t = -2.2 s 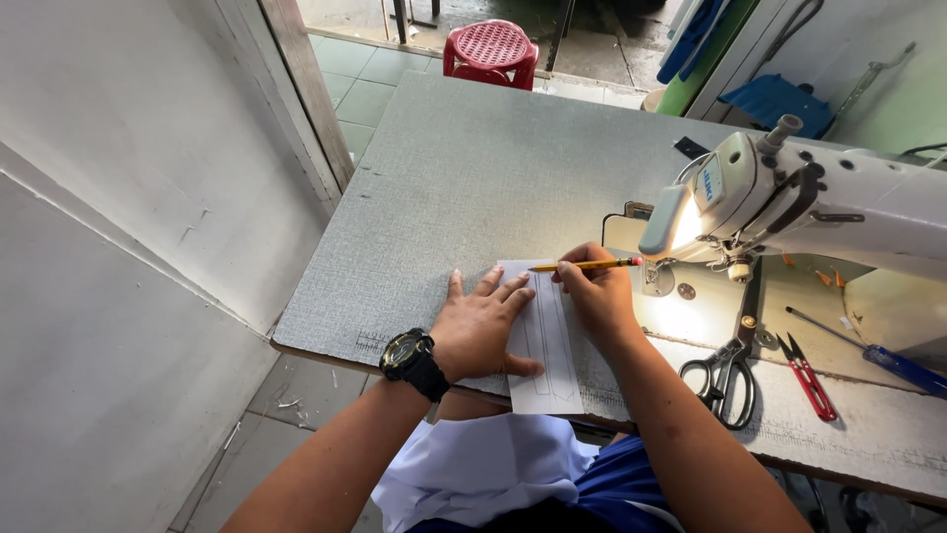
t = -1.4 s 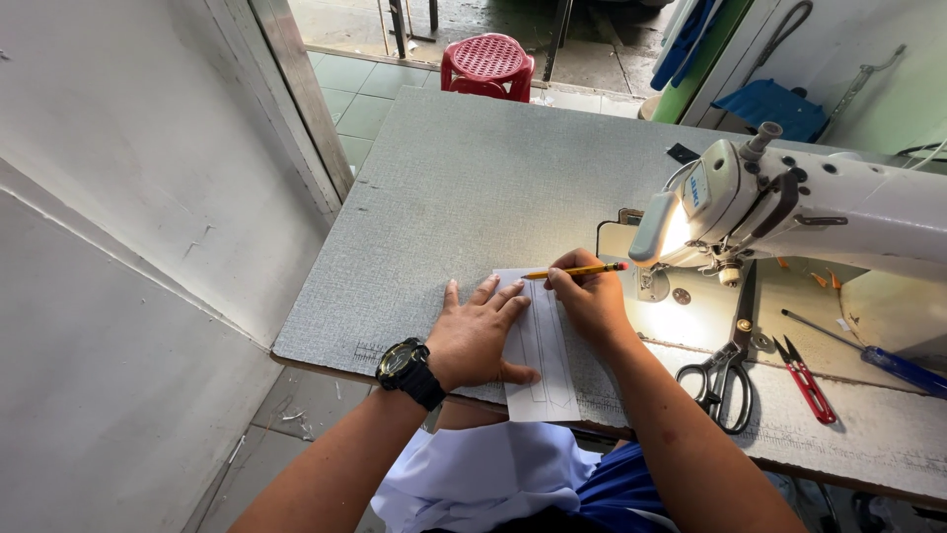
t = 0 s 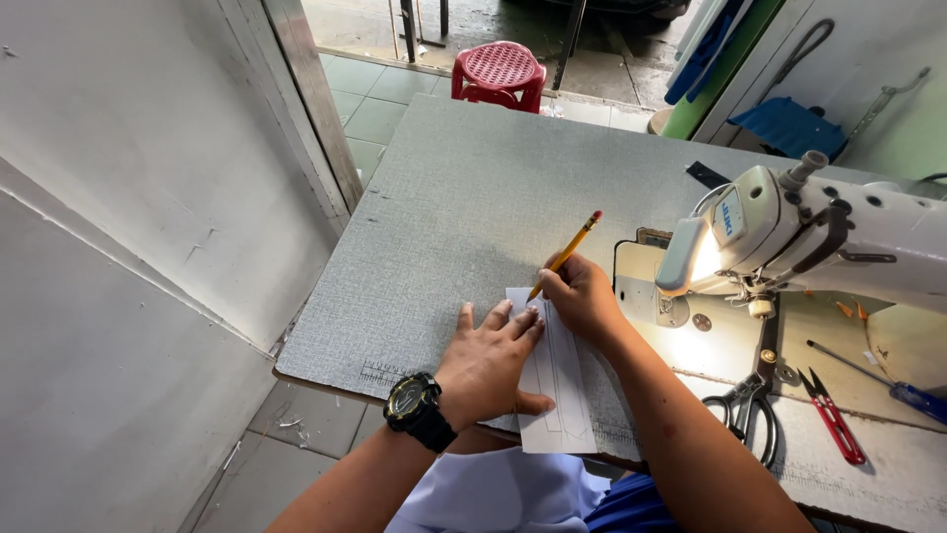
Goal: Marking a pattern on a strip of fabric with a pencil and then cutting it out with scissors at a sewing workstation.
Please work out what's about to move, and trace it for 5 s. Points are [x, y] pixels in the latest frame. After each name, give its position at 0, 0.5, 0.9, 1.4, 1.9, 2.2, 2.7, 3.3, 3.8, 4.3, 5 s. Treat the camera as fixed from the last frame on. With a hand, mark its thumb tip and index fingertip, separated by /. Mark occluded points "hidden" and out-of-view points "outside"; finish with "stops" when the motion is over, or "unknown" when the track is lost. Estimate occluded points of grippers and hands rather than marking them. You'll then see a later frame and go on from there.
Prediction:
yellow pencil: [565, 255] [592, 250] [597, 313] [561, 401] [552, 379] [569, 431] [576, 459] [565, 463] [561, 454] [616, 523] [620, 480]
left hand: [557, 407]/[538, 324] [553, 407]/[539, 325] [554, 410]/[540, 324] [548, 406]/[539, 319] [546, 405]/[539, 320] [549, 410]/[536, 319] [552, 413]/[538, 320] [552, 376]/[538, 319] [552, 378]/[539, 322] [562, 418]/[541, 318] [559, 434]/[539, 319]
right hand: [543, 272]/[540, 276] [570, 265]/[567, 267] [568, 304]/[561, 290] [549, 402]/[547, 386] [539, 378]/[538, 361] [558, 428]/[561, 434] [560, 457]/[553, 427] [550, 456]/[550, 440] [548, 449]/[546, 429] [598, 516]/[576, 484] [592, 467]/[582, 464]

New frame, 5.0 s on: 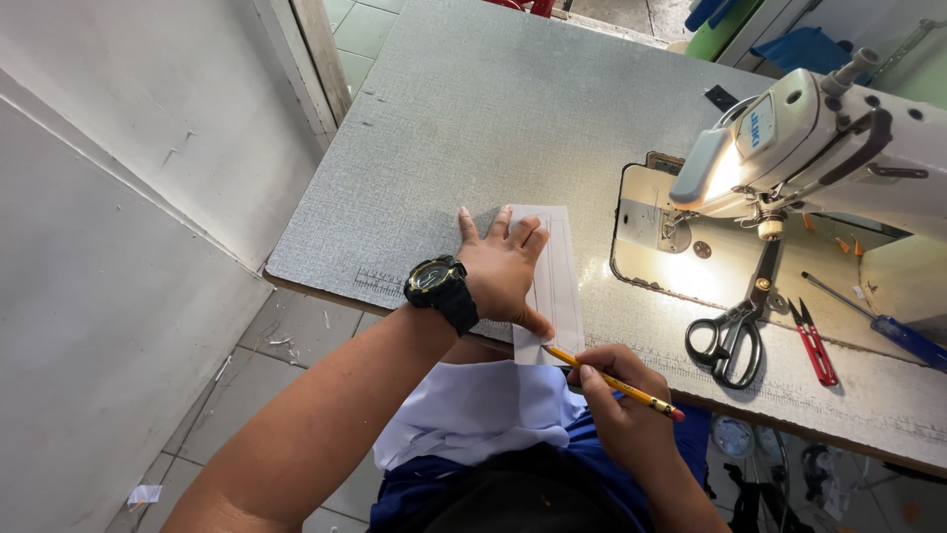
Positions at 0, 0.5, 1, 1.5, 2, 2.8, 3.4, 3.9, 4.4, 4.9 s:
yellow pencil: [613, 383] [676, 344] [581, 162] [575, 167] [572, 176] [594, 169] [540, 301] [553, 281] [570, 275] [606, 271]
white fabric strip with pattern lines: [547, 284] [547, 284] [547, 284] [547, 284] [547, 284] [547, 284] [547, 284] [547, 284] [565, 292] [571, 288]
left hand: [557, 341]/[543, 231] [559, 337]/[542, 235] [559, 334]/[540, 241] [557, 333]/[539, 240] [555, 333]/[540, 240] [555, 335]/[538, 241] [556, 326]/[540, 232] [559, 351]/[540, 237] [574, 348]/[545, 240] [570, 343]/[544, 235]
right hand: [587, 372]/[577, 369] [641, 327]/[641, 316] [564, 169]/[560, 179] [561, 174]/[553, 182] [561, 183]/[554, 192] [562, 174]/[568, 177] [550, 318]/[543, 294] [561, 308]/[559, 275] [590, 298]/[583, 286] [615, 303]/[612, 286]

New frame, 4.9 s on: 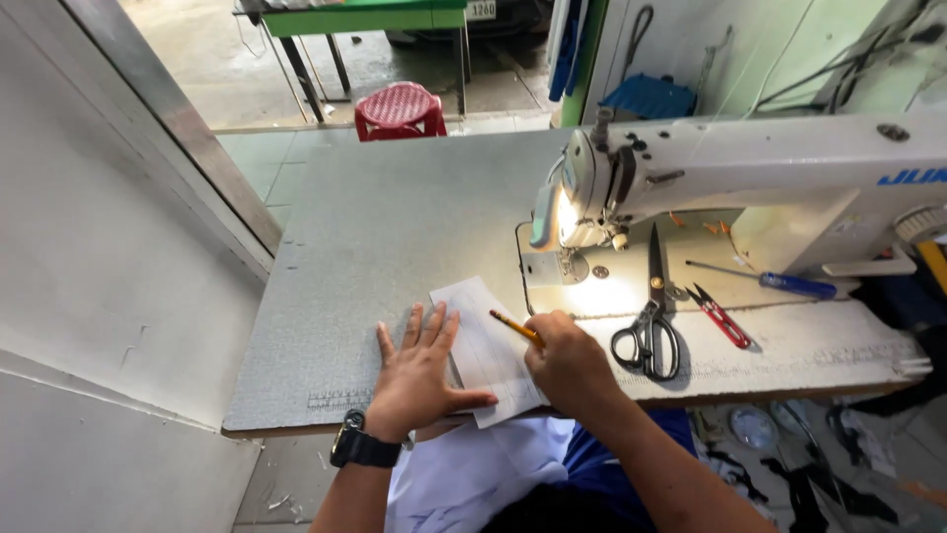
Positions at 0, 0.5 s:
yellow pencil: [516, 327] [868, 406]
left hand: [500, 401]/[454, 316] [489, 375]/[453, 314]
right hand: [534, 351]/[527, 338] [842, 410]/[836, 400]

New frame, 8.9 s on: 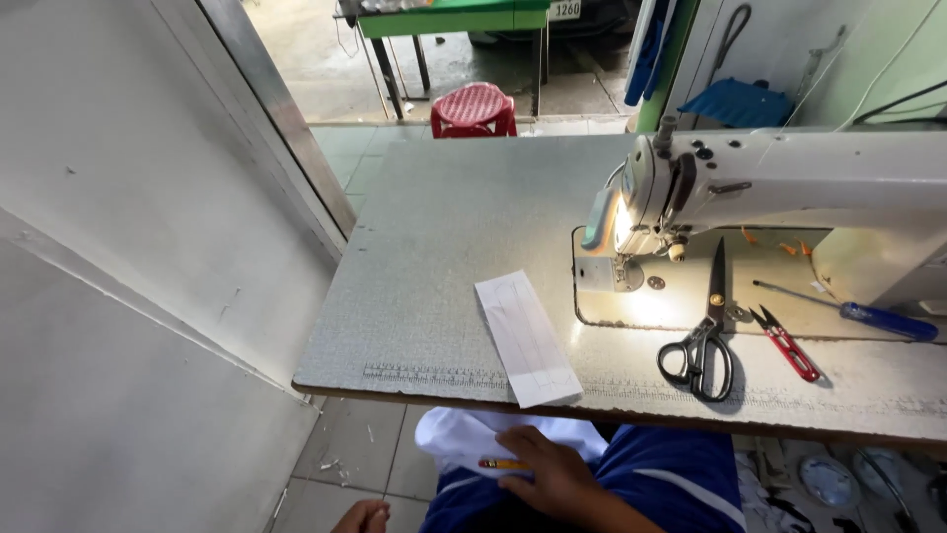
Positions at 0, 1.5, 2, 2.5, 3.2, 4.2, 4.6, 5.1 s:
yellow pencil: [506, 465] [656, 474] outside [835, 334] [865, 334] stops
large black scissors: [709, 326] [709, 326] [709, 326] [709, 326] [723, 338] [658, 521] [648, 514] [647, 519]
large white cloth: [481, 440] [527, 471] [518, 482] [550, 468] [517, 469] stops
left hand: [381, 511]/[389, 505] [596, 505]/[516, 467] [520, 511]/[508, 456] [540, 481]/[531, 448] [536, 373]/[528, 339] [551, 379]/[540, 342] stops
right hand: [504, 483]/[499, 437] [643, 496]/[668, 485] outside [861, 352]/[857, 327] [723, 366]/[720, 338] outside outside outside

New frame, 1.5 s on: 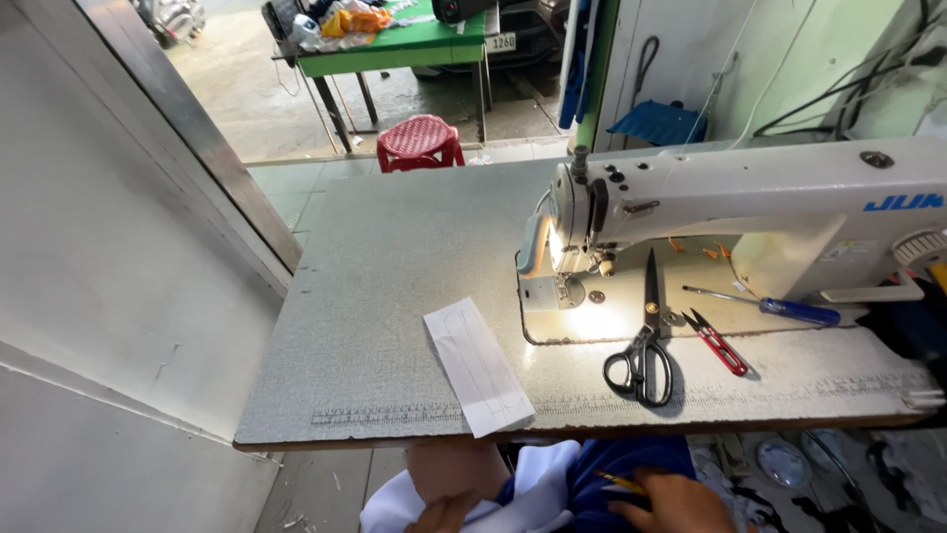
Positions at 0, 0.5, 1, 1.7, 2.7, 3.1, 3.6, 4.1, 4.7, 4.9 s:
yellow pencil: [624, 483] outside [765, 327] [789, 324] stops
large black scissors: [648, 333] [648, 333] [648, 333] [667, 343] [628, 531] [617, 526] [618, 532] [614, 526] [620, 523] [623, 528]
large white cloth: [496, 500] [491, 512] [516, 495] [484, 501] stops
left hand: [565, 527]/[484, 498] outside/[478, 486] [508, 510]/[496, 477] [494, 399]/[484, 366] [509, 404]/[495, 367] [509, 405]/[495, 369] [509, 406]/[494, 370] [515, 418]/[500, 382] stops
right hand: [613, 508]/[636, 492] outside [786, 343]/[781, 320] [668, 371]/[663, 344] outside outside outside outside outside outside

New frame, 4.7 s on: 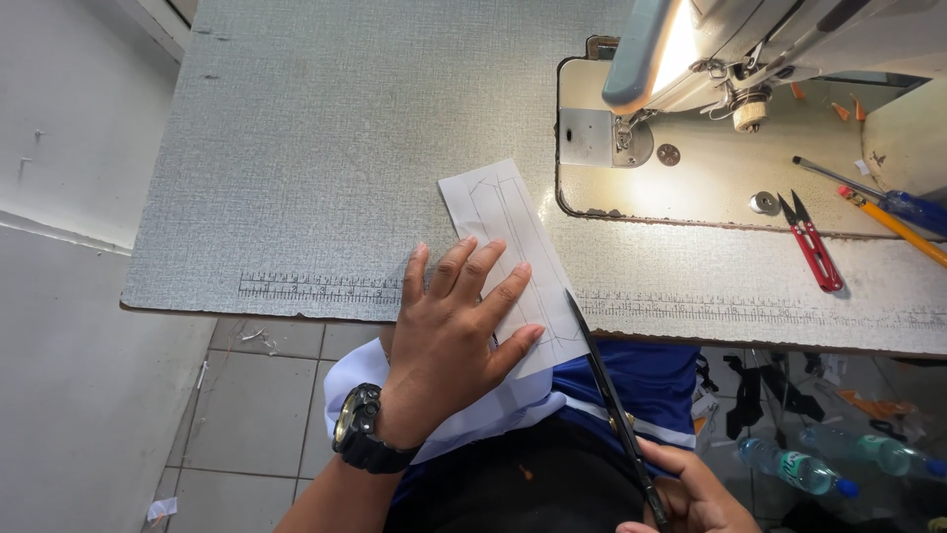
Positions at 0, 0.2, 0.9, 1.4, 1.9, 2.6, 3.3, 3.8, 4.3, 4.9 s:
white fabric strip with pattern lines: [515, 265] [516, 266] [520, 276] [525, 287] [537, 308] [540, 318] [539, 324] [538, 332] [552, 354] [554, 358]
large black scissors: [618, 417] [620, 421] [615, 409] [618, 419] [616, 406] [614, 407] [612, 395] [612, 375] [611, 353] [607, 351]
left hand: [542, 328]/[525, 271] [542, 329]/[526, 274] [542, 339]/[529, 283] [519, 309]/[509, 253] [531, 328]/[520, 273] [533, 336]/[523, 282] [530, 343]/[524, 290] [500, 367]/[521, 297] [509, 371]/[535, 324] [520, 373]/[537, 330]
right hand: [626, 529]/[632, 439] [629, 529]/[636, 439] [614, 507]/[625, 420] [624, 522]/[631, 435] [611, 499]/[623, 417] [605, 497]/[619, 418] [600, 484]/[615, 406] [599, 454]/[609, 384] [604, 476]/[616, 406] [602, 473]/[617, 403]

